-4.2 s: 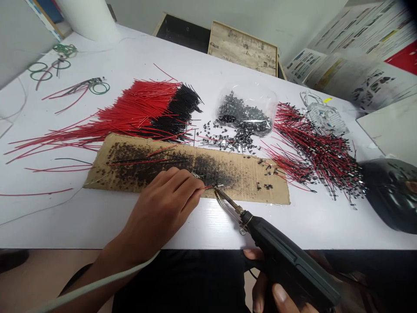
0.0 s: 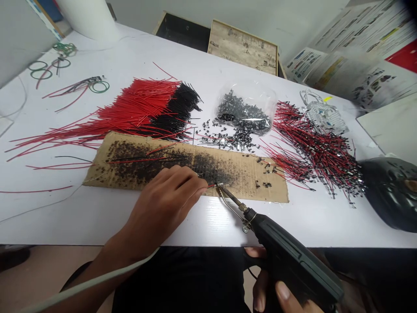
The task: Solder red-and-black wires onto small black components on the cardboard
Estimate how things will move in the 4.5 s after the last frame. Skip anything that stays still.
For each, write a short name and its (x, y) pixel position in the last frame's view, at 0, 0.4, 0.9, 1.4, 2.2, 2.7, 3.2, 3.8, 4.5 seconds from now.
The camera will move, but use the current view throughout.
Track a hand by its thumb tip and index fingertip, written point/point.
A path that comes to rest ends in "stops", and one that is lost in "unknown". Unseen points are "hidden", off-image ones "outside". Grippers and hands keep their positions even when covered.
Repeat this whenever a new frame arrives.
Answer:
black soldering gun: hidden hidden hidden (320, 241) outside (375, 195) (368, 197) (361, 192) (357, 193)
left hand: (201, 186)/(203, 189) (201, 187)/(204, 190) (200, 185)/(202, 191) (203, 185)/(206, 190) (270, 173)/(265, 170) (252, 182)/(246, 181) (240, 175)/(232, 176) (229, 176)/(228, 177) (228, 180)/(231, 184)

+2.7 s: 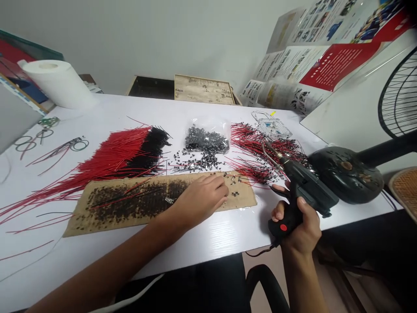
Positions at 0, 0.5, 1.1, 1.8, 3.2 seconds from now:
black soldering gun: (306, 184) (302, 187) (298, 185) (296, 186) (296, 187)
left hand: (225, 197)/(222, 197) (210, 194)/(206, 196) (203, 196)/(204, 198) (202, 201)/(207, 203) (191, 241)/(193, 236)
right hand: (299, 197)/(282, 191) (293, 198)/(276, 191) (292, 195)/(267, 187) (291, 195)/(269, 189) (285, 197)/(277, 199)

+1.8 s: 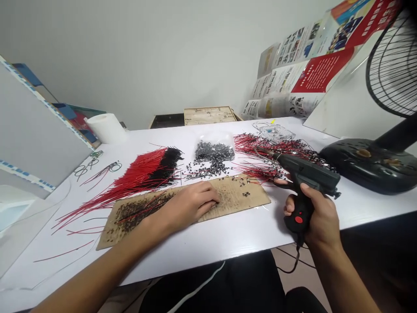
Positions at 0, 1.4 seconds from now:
left hand: (214, 200)/(220, 203) (206, 231)/(207, 228)
right hand: (300, 180)/(281, 184) (295, 185)/(291, 193)

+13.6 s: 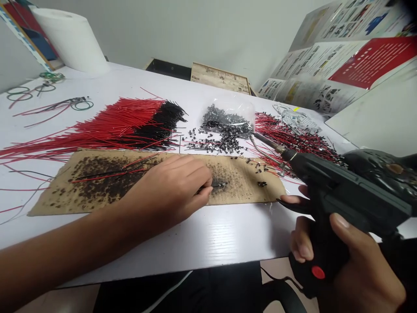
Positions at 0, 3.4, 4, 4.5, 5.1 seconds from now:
black soldering gun: (342, 190) hidden (323, 177) stops
left hand: (203, 183)/(199, 193) (203, 183)/(199, 192) (206, 184)/(200, 191) (209, 191)/(204, 194) (208, 194)/(206, 197)

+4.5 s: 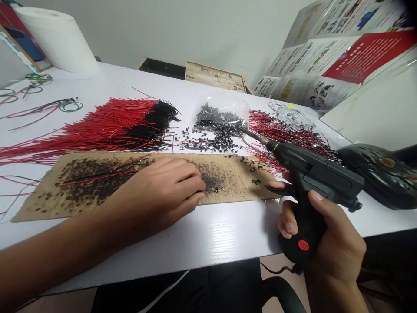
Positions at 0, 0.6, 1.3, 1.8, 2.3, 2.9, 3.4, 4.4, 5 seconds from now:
black wire: (208, 190) (210, 189) (189, 197) stops
red wire: (96, 180) (96, 180) (96, 180) (96, 180) (96, 180) (112, 171) (90, 178) (101, 174) (94, 174)
left hand: (201, 191)/(198, 194) (200, 194)/(200, 197) (163, 209)/(174, 208) (59, 195)/(76, 190) (101, 183)/(104, 187) (107, 177)/(97, 189) (69, 198)/(69, 207) (79, 178)/(68, 190) (62, 181)/(60, 185)
right hand: (309, 186)/(281, 189) (309, 187)/(277, 184) (304, 189)/(286, 214) unknown

